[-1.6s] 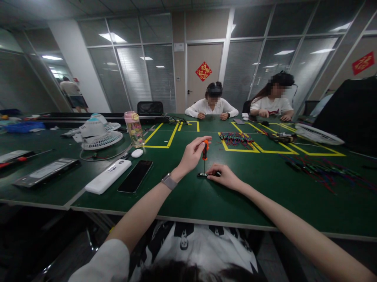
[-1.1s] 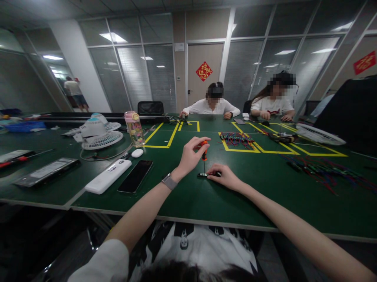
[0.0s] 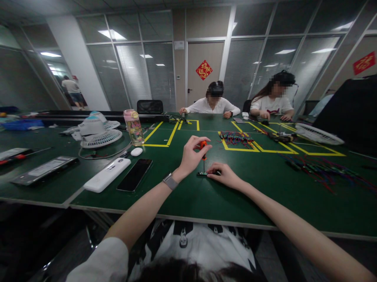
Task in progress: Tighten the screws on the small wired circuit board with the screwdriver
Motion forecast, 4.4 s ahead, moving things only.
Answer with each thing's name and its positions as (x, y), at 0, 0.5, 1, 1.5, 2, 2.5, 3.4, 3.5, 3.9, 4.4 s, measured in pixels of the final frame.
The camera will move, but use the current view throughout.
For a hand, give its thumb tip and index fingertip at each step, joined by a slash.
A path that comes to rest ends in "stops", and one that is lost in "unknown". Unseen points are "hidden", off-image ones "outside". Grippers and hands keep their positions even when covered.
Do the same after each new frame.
left hand: (210, 146)/(210, 142) (205, 141)/(209, 134) (204, 140)/(209, 135) (208, 144)/(209, 140) (208, 144)/(210, 138) (204, 141)/(211, 137) (207, 143)/(207, 139) (209, 144)/(208, 141) (203, 141)/(208, 134) (207, 142)/(210, 136)

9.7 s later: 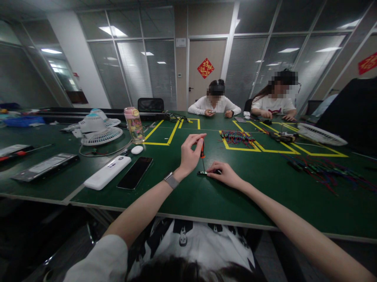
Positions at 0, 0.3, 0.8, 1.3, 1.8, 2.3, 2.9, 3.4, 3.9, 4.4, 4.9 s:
left hand: (202, 139)/(207, 136) (204, 140)/(206, 139) (205, 141)/(208, 139) (206, 141)/(209, 135) (203, 140)/(207, 132) (204, 141)/(208, 131) (204, 141)/(210, 134) (207, 142)/(209, 140) (206, 142)/(210, 136) (209, 144)/(212, 136) (205, 143)/(210, 134)

